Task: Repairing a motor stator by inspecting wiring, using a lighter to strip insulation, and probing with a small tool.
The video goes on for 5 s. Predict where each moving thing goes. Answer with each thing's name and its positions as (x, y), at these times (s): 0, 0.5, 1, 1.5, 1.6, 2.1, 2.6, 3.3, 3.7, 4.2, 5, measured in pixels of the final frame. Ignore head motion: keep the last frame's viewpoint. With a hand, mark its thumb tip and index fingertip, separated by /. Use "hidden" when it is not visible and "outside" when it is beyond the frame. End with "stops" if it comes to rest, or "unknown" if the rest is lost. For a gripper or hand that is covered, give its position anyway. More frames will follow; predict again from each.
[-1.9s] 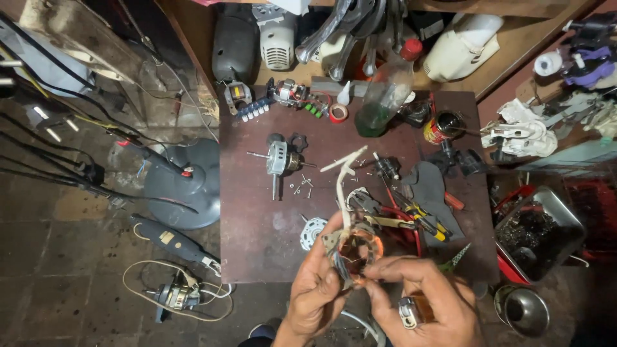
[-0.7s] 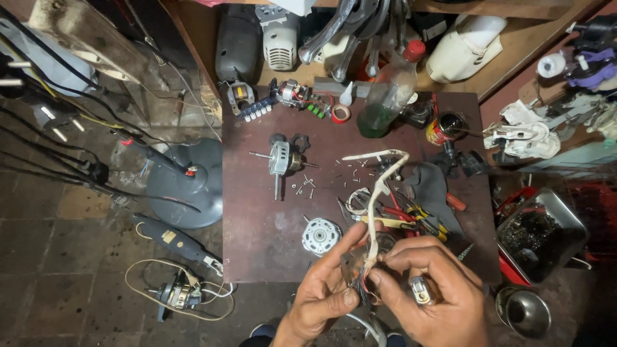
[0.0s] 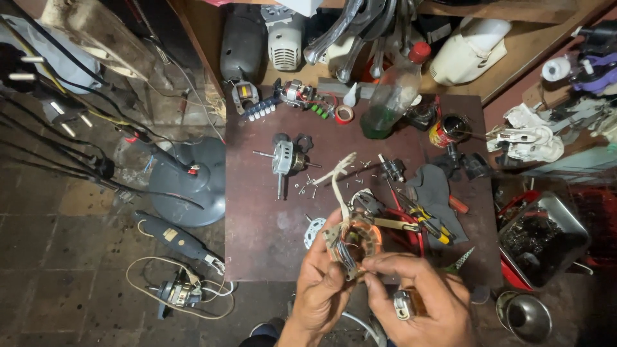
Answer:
motor stator with copper windings and white lead: (351, 247) (349, 247) (347, 244) (347, 244) (347, 245) (349, 247) (353, 249) (337, 257) (333, 241) (264, 228) (318, 244)
orange lighter: (408, 304) (397, 302) (398, 296) (420, 283) (413, 281) (403, 284) (415, 268) (389, 254) (388, 244) (380, 213) (362, 258)
left hand: (337, 267)/(340, 212) (347, 275)/(330, 212) (344, 267)/(323, 213) (339, 258)/(323, 203) (343, 256)/(337, 209) (353, 259)/(345, 218) (349, 252)/(350, 222) (300, 222)/(350, 241) (313, 234)/(333, 250) (231, 219)/(270, 232) (298, 229)/(301, 259)
right hand: (370, 271)/(371, 263) (365, 262)/(374, 256) (361, 263)/(371, 260) (380, 257)/(385, 244) (374, 256)/(379, 239) (367, 258)/(367, 244) (375, 255)/(377, 230) (357, 269)/(356, 236) (355, 255)/(352, 228) (371, 217)/(369, 196) (357, 261)/(348, 241)

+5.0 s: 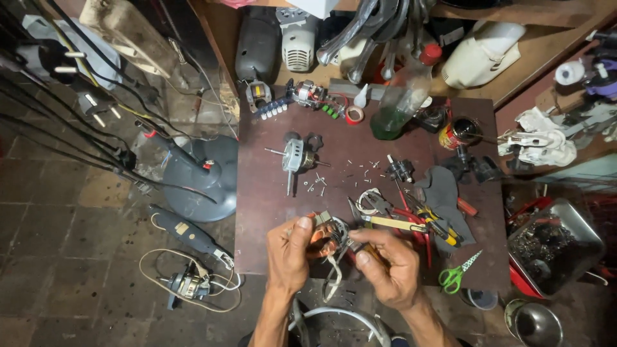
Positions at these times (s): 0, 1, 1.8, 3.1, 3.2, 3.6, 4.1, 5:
motor stator with copper windings and white lead: (324, 237) (328, 236) (327, 235) (329, 236) (329, 236) (330, 237) (327, 236) (340, 248)
orange lighter: (366, 252) (364, 247) (363, 246) (365, 246) (365, 246) (366, 246) (364, 247) (402, 271)
left hand: (305, 222)/(307, 251) (307, 219)/(300, 250) (305, 219)/(300, 250) (307, 221)/(302, 252) (308, 220)/(303, 251) (311, 219)/(302, 250) (309, 218)/(302, 249) (335, 241)/(337, 253)
right hand: (362, 255)/(353, 235) (362, 247)/(357, 237) (360, 248)/(355, 237) (365, 246)/(359, 235) (364, 246)/(360, 234) (365, 246)/(361, 235) (364, 247)/(360, 236) (363, 266)/(381, 234)

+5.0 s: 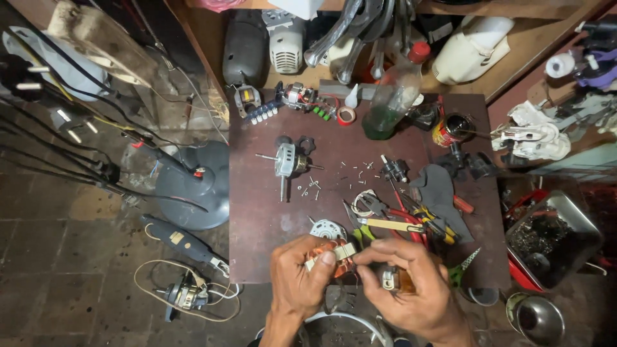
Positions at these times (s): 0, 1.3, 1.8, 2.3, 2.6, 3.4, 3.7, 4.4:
motor stator with copper windings and white lead: (334, 257) (339, 252) (342, 249) (344, 244) (348, 250) (331, 255) (341, 254) (344, 261)
orange lighter: (398, 280) (391, 257) (396, 245) (403, 241) (407, 240) (403, 261) (411, 269) (422, 266)
left hand: (327, 251)/(332, 261) (339, 246)/(320, 275) (340, 241)/(320, 274) (337, 243)/(322, 271) (345, 259)/(326, 266) (319, 260)/(334, 233) (331, 269)/(333, 225) (334, 278)/(336, 228)
right hand: (358, 275)/(375, 243) (372, 262)/(393, 242) (375, 256)/(397, 235) (378, 248)/(399, 223) (384, 248)/(400, 221) (369, 256)/(397, 240) (374, 266)/(386, 242) (380, 258)/(397, 261)

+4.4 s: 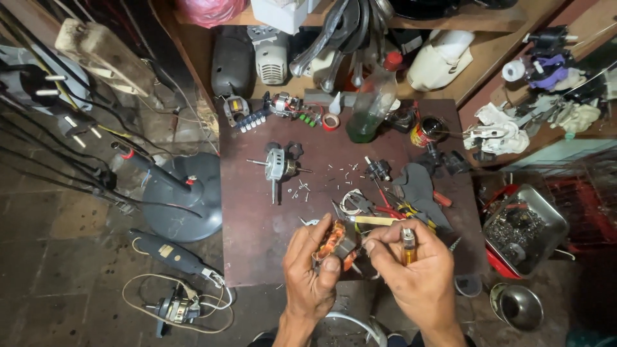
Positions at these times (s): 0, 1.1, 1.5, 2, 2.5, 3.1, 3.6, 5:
motor stator with copper windings and white lead: (338, 247) (348, 248) (346, 252) (339, 251) (330, 247) (281, 225) (291, 226) (283, 230)
orange lighter: (409, 247) (426, 260) (454, 246) (441, 230) (445, 225) (396, 230) (365, 233) (365, 233)
left hand: (331, 260)/(329, 218) (352, 274)/(353, 224) (348, 277)/(351, 228) (333, 269)/(345, 224) (320, 261)/(331, 220) (279, 247)/(269, 212) (299, 250)/(283, 207) (288, 249)/(276, 210)
right hand: (371, 243)/(386, 244) (380, 249)/(408, 260) (411, 226)/(435, 239) (401, 221)/(417, 220) (406, 214)/(416, 210) (361, 235)/(360, 215) (384, 243)/(373, 214) (407, 242)/(401, 227)

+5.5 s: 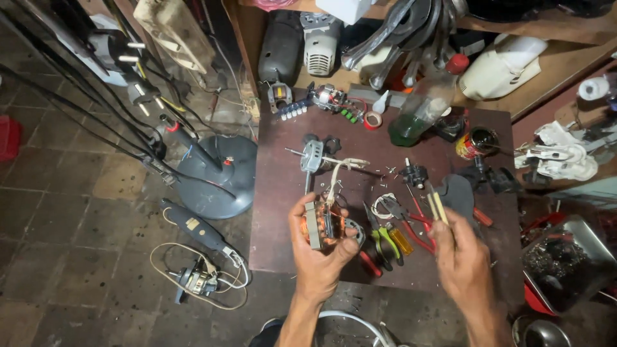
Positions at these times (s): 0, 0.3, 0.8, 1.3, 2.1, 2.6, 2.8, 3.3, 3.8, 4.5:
motor stator with copper windings and white lead: (322, 226) (328, 231) (338, 236) (339, 232) (335, 234) (340, 237) stops
small blade with pale yellow handle: (437, 207) (387, 254) (383, 258) (388, 252) (387, 258) stops
left hand: (351, 243)/(316, 196) (360, 257)/(326, 202) (368, 263)/(338, 210) (364, 259)/(339, 205) (364, 257)/(338, 208) (369, 258)/(344, 210) stops
right hand: (439, 230)/(438, 214) (398, 275)/(394, 240) (400, 270)/(392, 245) (406, 277)/(396, 240) (403, 274)/(398, 249) (408, 276)/(401, 252) (408, 276)/(402, 252) (405, 273)/(399, 250) stops

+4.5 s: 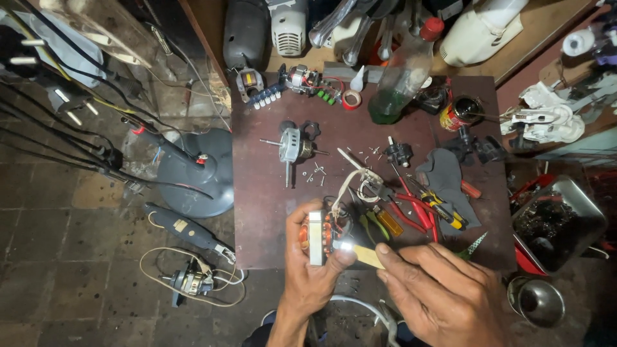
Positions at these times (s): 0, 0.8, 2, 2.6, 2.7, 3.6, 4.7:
motor stator with copper windings and white lead: (317, 237) (314, 239) (306, 241) (309, 243) (310, 243) (309, 243) (302, 244)
small blade with pale yellow handle: (367, 256) (364, 256) (356, 255) (360, 258) (361, 258) (358, 256) (352, 252)
left hand: (350, 254)/(322, 206) (346, 258)/(318, 206) (338, 251)/(311, 210) (340, 257)/(316, 211) (341, 258)/(316, 210) (343, 254)/(318, 212) (332, 249)/(305, 211)
right hand: (384, 268)/(378, 245) (381, 267)/(374, 246) (370, 269)/(366, 248) (377, 269)/(371, 248) (379, 269)/(371, 248) (375, 271)/(367, 246) (363, 269)/(362, 245)

